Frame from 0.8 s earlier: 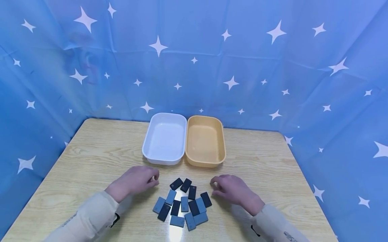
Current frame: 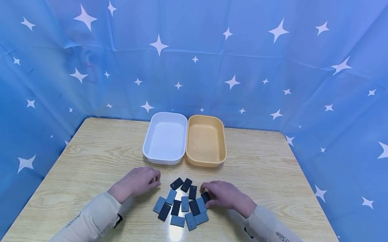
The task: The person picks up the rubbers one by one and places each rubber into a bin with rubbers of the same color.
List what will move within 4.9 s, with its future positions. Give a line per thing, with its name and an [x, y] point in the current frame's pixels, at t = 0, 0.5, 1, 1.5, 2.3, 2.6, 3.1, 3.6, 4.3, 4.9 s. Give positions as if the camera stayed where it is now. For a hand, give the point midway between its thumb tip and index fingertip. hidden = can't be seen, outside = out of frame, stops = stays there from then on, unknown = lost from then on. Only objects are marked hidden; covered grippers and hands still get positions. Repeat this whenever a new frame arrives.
black rubber: [206, 198] [207, 197] [207, 194] [208, 178] [204, 153] [202, 148] [197, 149] [195, 149] [193, 150] [194, 153]
right hand: [208, 200] [209, 199] [208, 195] [208, 180] [204, 153] [203, 149] [199, 150] [198, 151] [196, 151] [200, 145]

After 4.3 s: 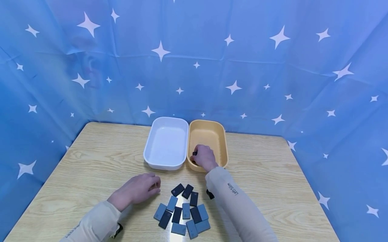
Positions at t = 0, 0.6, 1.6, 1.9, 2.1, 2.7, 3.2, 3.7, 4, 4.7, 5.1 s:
blue-gray rubber: [160, 212] [160, 212] [160, 212] [160, 213] [160, 214] [160, 213] [160, 210] [159, 206] [160, 201] [162, 181] [162, 162]
left hand: [164, 189] [162, 190] [167, 205] [167, 209] [167, 210] [167, 210] [165, 211] [164, 210] [166, 205] [168, 186] [169, 166]
right hand: [198, 155] [202, 150] [207, 162] [207, 168] [208, 173] [210, 184] [212, 188] [211, 189] stops

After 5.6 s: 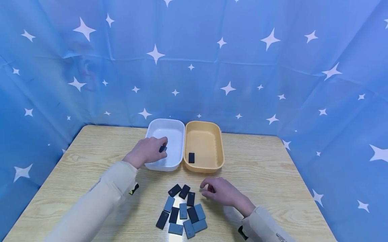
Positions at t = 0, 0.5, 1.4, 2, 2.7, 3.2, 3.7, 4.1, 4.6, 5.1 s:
blue-gray rubber: [162, 149] [161, 149] [156, 153] [153, 155] stops
left hand: [168, 152] [164, 149] [160, 153] [159, 144] [162, 159] [164, 176] [164, 181] [164, 185] [165, 189] [164, 189]
right hand: [206, 191] [207, 191] [208, 192] [207, 193] [207, 194] [205, 193] [203, 195] [200, 195] [194, 196] [193, 196]

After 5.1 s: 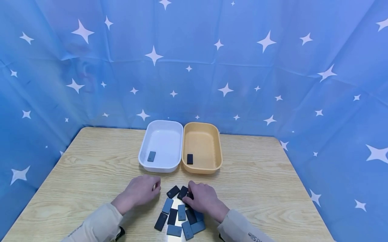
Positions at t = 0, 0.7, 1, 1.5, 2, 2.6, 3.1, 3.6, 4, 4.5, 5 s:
black rubber: [190, 197] [190, 196] [191, 196] [193, 193] [200, 182] [203, 159] [201, 156] [199, 157] stops
right hand: [191, 197] [192, 198] [192, 198] [197, 192] [203, 180] [206, 158] [204, 153] [203, 156] stops

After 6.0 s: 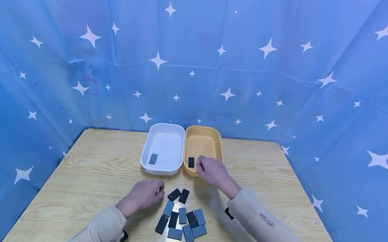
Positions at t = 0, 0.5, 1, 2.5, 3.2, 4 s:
left hand: [166, 193] [166, 194] [168, 194] [176, 206] stops
right hand: [204, 168] [202, 186] [207, 197] stops

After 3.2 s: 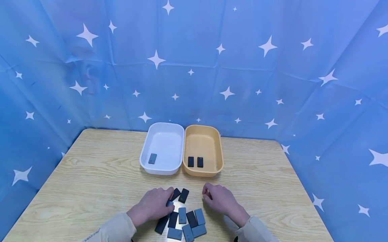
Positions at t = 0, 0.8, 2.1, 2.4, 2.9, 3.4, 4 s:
blue-gray rubber: [170, 204] [170, 202] [168, 179] [166, 172] [167, 163] [165, 156] [162, 152]
left hand: [176, 205] [175, 203] [174, 181] [172, 173] [173, 164] [171, 158] [168, 152]

